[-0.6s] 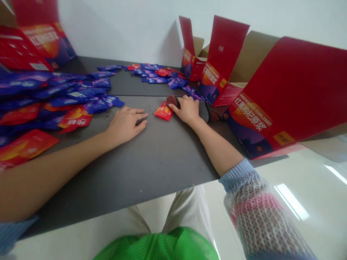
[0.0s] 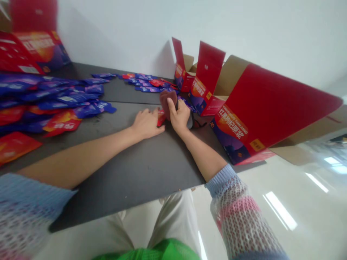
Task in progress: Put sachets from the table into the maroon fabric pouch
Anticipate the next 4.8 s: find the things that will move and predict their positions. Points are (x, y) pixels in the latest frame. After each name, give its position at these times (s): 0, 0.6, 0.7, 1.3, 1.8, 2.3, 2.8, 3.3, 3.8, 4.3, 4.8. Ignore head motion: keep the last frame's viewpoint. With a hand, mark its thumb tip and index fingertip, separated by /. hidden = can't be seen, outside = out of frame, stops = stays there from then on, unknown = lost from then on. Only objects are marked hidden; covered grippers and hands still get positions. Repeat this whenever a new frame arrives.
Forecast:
maroon and gray fabric pouch: (173, 107) (154, 120) (155, 120) (176, 112) (154, 115) (166, 114) (170, 114) (153, 115) (179, 112) (168, 116) (152, 116)
red sachet: (161, 118) (153, 121) (152, 122) (143, 125) (135, 132) (140, 125) (141, 127) (129, 127) (144, 125) (140, 127) (126, 128)
right hand: (168, 99)/(168, 105) (135, 127)/(123, 117) (136, 127)/(123, 120) (163, 111)/(155, 104) (139, 128)/(130, 121) (160, 122)/(153, 122) (151, 120)/(147, 113) (143, 132)/(134, 131) (163, 119)/(158, 115) (150, 117)/(146, 110) (138, 133)/(129, 130)

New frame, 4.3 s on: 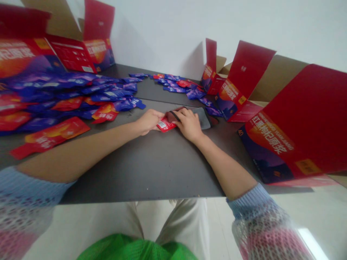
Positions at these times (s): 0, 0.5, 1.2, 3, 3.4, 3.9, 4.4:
maroon and gray fabric pouch: (194, 117) (179, 115) (200, 112) (182, 118) (200, 118) (190, 108) (180, 117)
red sachet: (166, 125) (153, 124) (167, 124) (156, 128) (166, 123) (168, 123) (157, 123)
left hand: (166, 122)/(171, 120) (160, 118)/(166, 118) (160, 125)/(169, 120) (165, 118)/(169, 119) (164, 122)/(169, 119) (164, 123)/(170, 120) (163, 117)/(166, 117)
right hand: (176, 117)/(173, 110) (163, 131)/(156, 127) (183, 122)/(180, 117) (162, 131)/(159, 119) (176, 120)/(177, 112) (185, 107)/(182, 96) (174, 127)/(161, 130)

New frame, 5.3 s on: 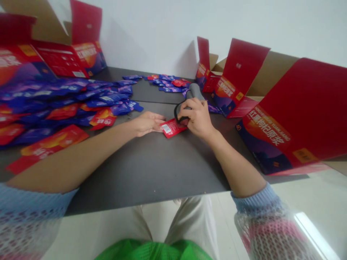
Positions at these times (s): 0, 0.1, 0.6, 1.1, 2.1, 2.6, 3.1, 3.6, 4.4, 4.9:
maroon and gray fabric pouch: (192, 100) (178, 108) (194, 116) (205, 114) (191, 115) (185, 124) (205, 121) (206, 121) (205, 122) (200, 119)
red sachet: (173, 129) (168, 133) (170, 129) (175, 125) (171, 125) (170, 119) (169, 124) (84, 79) (53, 86) (35, 90)
left hand: (164, 131)/(168, 120) (165, 131)/(170, 121) (166, 130)/(169, 118) (166, 132)/(169, 122) (165, 125)/(168, 120) (167, 122)/(167, 119) (160, 127)/(161, 122) (65, 88)/(67, 72) (38, 77)/(51, 79) (125, 99)/(131, 100)
right hand: (183, 117)/(177, 120) (176, 125)/(167, 128) (178, 122)/(178, 116) (189, 111)/(189, 108) (190, 108)/(188, 100) (178, 130)/(171, 134) (188, 120)/(186, 115) (187, 120)/(185, 115) (187, 121)/(185, 115) (182, 120)/(180, 116)

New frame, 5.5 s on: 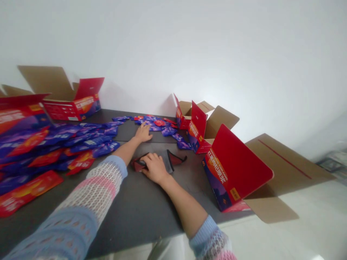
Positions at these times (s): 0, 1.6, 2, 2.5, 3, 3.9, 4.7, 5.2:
maroon and gray fabric pouch: (159, 160) (151, 155) (163, 154) (155, 158) (158, 161) (153, 161) (142, 166) (156, 162)
blue sachet: hidden hidden (126, 174) (131, 169) (129, 174) (126, 167) (133, 163) (129, 174)
right hand: (140, 171)/(140, 162) (154, 153)/(153, 148) (162, 150)/(164, 147) (147, 157)/(151, 150) (137, 168)/(135, 163) (134, 175)/(129, 167) (131, 175)/(134, 158) (139, 168)/(137, 162)

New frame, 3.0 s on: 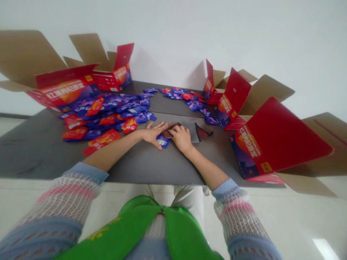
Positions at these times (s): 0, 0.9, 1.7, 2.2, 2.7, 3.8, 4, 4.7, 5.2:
maroon and gray fabric pouch: (188, 132) (184, 132) (176, 134) (186, 133) (190, 129) (179, 134) (177, 136) (192, 132) (180, 130)
blue sachet: (163, 140) (161, 134) (167, 132) (164, 140) (166, 139) (167, 140) (166, 140) stops
left hand: (162, 149)/(169, 127) (161, 143)/(164, 118) (160, 148)/(164, 117) (164, 148)/(165, 119) (164, 147)/(158, 114) (165, 148)/(163, 116) (164, 147)/(165, 117) (165, 148)/(166, 120) (164, 149)/(166, 120)
right hand: (170, 136)/(167, 132) (168, 141)/(164, 134) (168, 140)/(169, 127) (172, 136)/(169, 131) (182, 132)/(174, 130) (173, 136)/(167, 129) (164, 150)/(161, 139) (172, 133)/(174, 126) (163, 145)/(164, 141)

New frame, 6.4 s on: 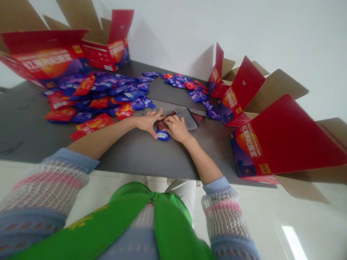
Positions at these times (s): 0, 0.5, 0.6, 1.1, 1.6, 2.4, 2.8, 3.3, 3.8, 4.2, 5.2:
maroon and gray fabric pouch: (182, 120) (177, 126) (182, 124) (193, 121) (185, 124) (178, 125) (183, 123) (190, 124) (194, 123) (196, 122) (186, 125)
blue sachet: (163, 133) (161, 129) (162, 130) (164, 129) (164, 134) (164, 138) (163, 134) (164, 131) (169, 134) (170, 121) (162, 118)
left hand: (157, 138)/(163, 108) (157, 140)/(167, 111) (157, 139)/(168, 113) (158, 139)/(168, 116) (157, 139)/(167, 113) (157, 139)/(168, 114) (157, 140)/(167, 112) (160, 140)/(168, 117) (169, 141)/(168, 125) (168, 131)/(172, 125) (165, 120)/(166, 109)
right hand: (163, 129)/(161, 123) (167, 141)/(166, 140) (170, 136)/(167, 135) (177, 125)/(177, 120) (165, 133)/(164, 125) (161, 140)/(160, 131) (163, 134)/(164, 127) (171, 129)/(171, 121) (174, 128)/(173, 121) (175, 125)/(176, 119) (165, 127)/(166, 117)

